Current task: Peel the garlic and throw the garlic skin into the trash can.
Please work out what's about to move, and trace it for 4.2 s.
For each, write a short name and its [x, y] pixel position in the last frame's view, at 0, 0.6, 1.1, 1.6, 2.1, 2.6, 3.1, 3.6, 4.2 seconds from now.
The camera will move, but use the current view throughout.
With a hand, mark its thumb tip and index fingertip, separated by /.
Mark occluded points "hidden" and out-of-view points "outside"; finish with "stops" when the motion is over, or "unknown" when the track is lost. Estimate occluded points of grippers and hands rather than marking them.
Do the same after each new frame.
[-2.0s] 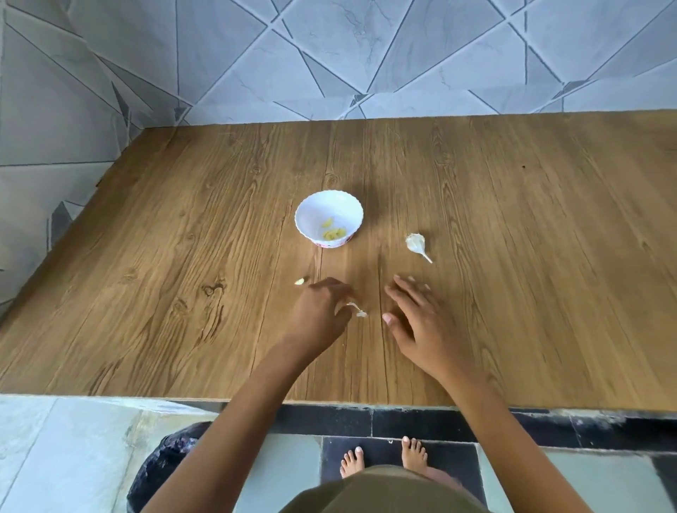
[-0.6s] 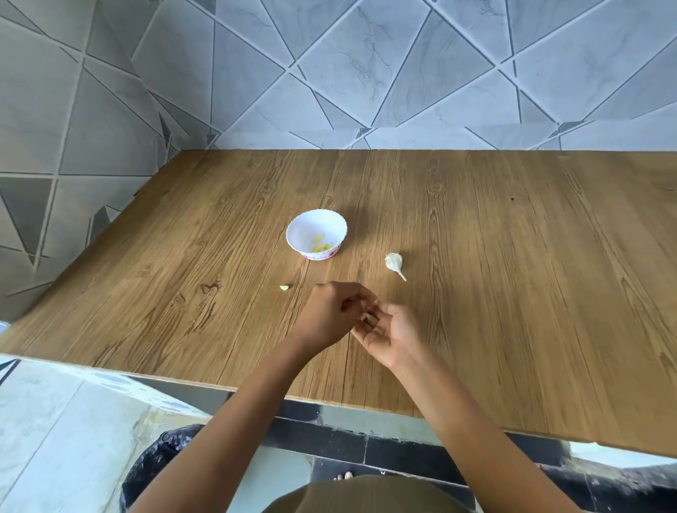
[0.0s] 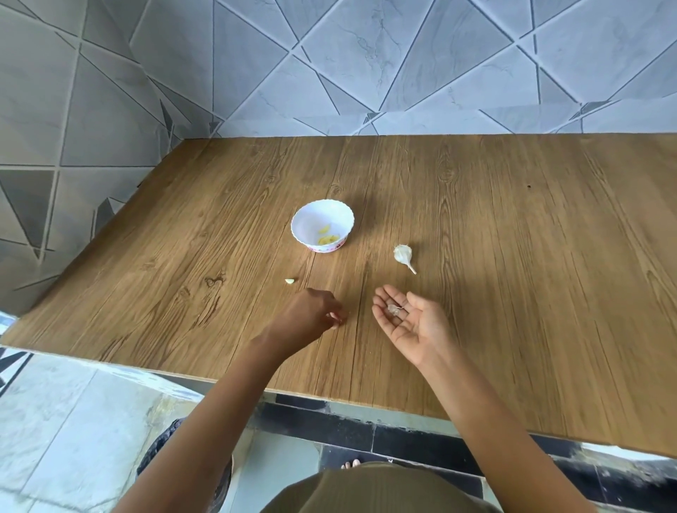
papery garlic skin scraps: [396, 310] [386, 313] [380, 313] [391, 311] [381, 307] [378, 302] [228, 358] [77, 470] hidden
left hand: [337, 321]/[342, 318] [350, 294]/[350, 294] [370, 304]/[369, 303] [347, 306]/[349, 308] [366, 289]/[370, 291] [350, 297]/[357, 294] [169, 389]/[172, 381] [16, 510]/[16, 502] [156, 481]/[160, 469]
right hand: [400, 293]/[379, 289] [389, 296]/[369, 292] [385, 294]/[366, 290] [397, 294]/[376, 289] [387, 291]/[368, 288] [381, 284]/[361, 283] [227, 339]/[200, 346] [78, 451]/[52, 467] [179, 434]/[183, 447]

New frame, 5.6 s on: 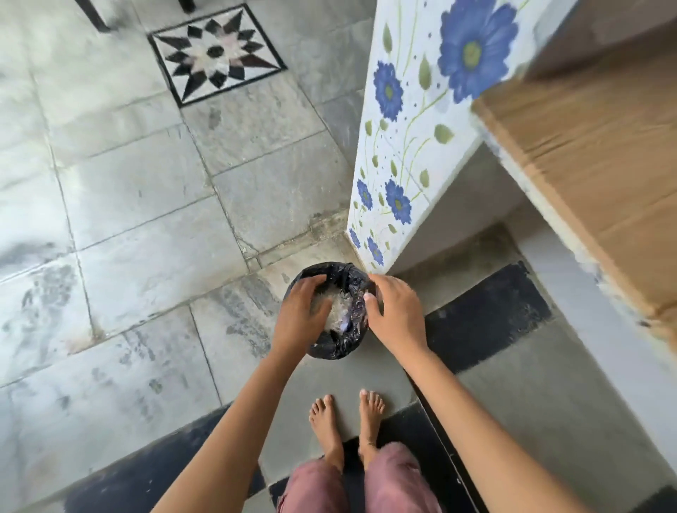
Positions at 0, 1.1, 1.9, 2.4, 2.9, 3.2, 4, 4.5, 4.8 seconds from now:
left hand: [329, 296]/[324, 275] outside outside outside outside outside outside outside outside
right hand: [369, 290]/[370, 278] outside outside outside outside outside outside outside outside

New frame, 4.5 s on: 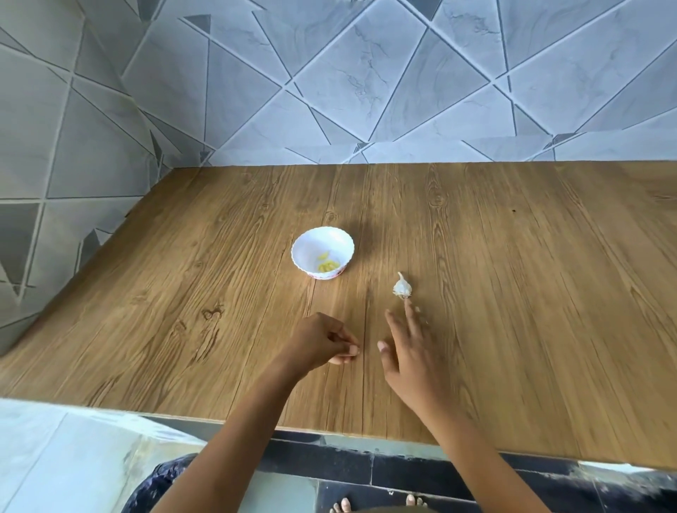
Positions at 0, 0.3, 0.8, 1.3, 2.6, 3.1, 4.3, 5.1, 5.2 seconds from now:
small garlic clove: [352, 348] [351, 348] [360, 339] [361, 343] [361, 326] [364, 324] [355, 328] [362, 328] [361, 331]
left hand: [352, 350]/[352, 348] [351, 348]/[349, 349] [354, 342]/[354, 337] [359, 342]/[360, 347] [355, 324]/[356, 323] [360, 326]/[359, 323] [352, 331]/[349, 326] [341, 327]/[342, 322] [339, 335]/[345, 331]
right hand: [383, 339]/[390, 316] [382, 339]/[390, 319] [368, 344]/[365, 330] [361, 342]/[364, 352] [364, 331]/[361, 322] [372, 326]/[371, 325] [361, 336]/[356, 331] [364, 338]/[365, 325] [364, 340]/[365, 328]

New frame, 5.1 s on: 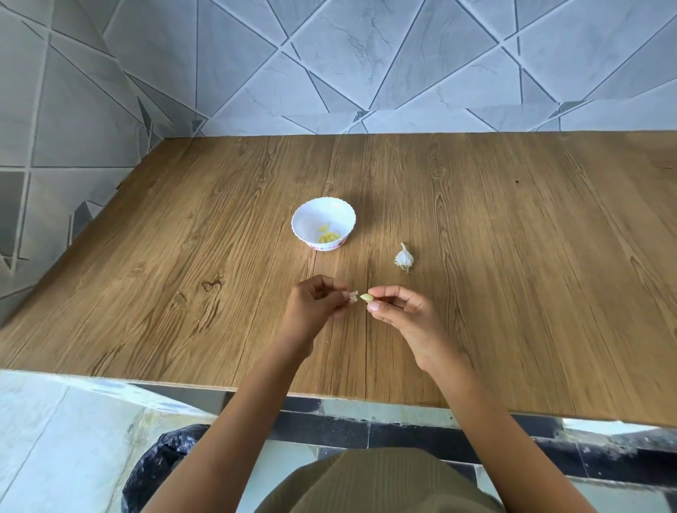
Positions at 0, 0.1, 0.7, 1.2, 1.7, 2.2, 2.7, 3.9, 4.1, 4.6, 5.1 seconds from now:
small garlic clove: [366, 297] [365, 300] [361, 297] [309, 283] [308, 281] [308, 281] [308, 281] [308, 281] [308, 281] [308, 281] hidden
papery garlic skin scraps: [352, 296] [352, 302] [350, 303] [349, 304] [346, 307] hidden hidden [413, 319] [403, 313] [410, 316] [393, 312]
left hand: [345, 296]/[346, 291] [343, 304]/[349, 300] [354, 298]/[358, 294] [304, 283]/[310, 281] [335, 298]/[361, 296] [341, 301]/[347, 305] [399, 301]/[411, 299] [366, 281]/[372, 276] [392, 300]/[411, 302] [340, 297]/[369, 300] [342, 307]/[345, 307]
right hand: [368, 307]/[369, 293] [368, 309]/[369, 297] [367, 306]/[365, 297] [384, 317]/[390, 300] [383, 314]/[388, 292] [386, 306]/[385, 288] [410, 291]/[396, 290] [424, 297]/[403, 294] [413, 291]/[393, 288] [418, 295]/[395, 291] [402, 292]/[381, 288]

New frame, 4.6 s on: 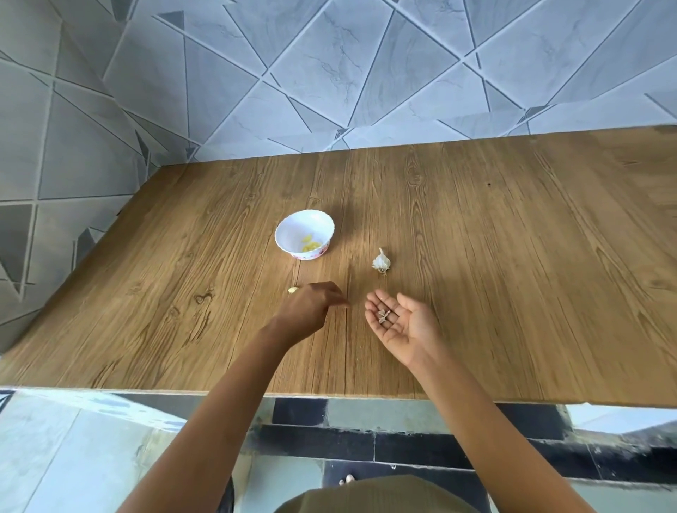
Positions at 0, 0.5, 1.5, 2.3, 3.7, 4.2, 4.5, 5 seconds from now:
papery garlic skin scraps: [385, 315] [370, 312] [382, 310] [367, 305] [131, 496] hidden hidden hidden
left hand: [321, 302]/[349, 303] [323, 311]/[327, 311] [343, 286]/[341, 290] [336, 287]/[345, 279] outside [176, 491]/[179, 481] [165, 487]/[166, 476] outside
right hand: [392, 295]/[370, 292] [377, 293]/[356, 290] [389, 291]/[369, 288] [373, 285]/[354, 284] [125, 491]/[114, 503] [173, 474]/[169, 497] [173, 476]/[171, 496] [154, 491]/[158, 474]

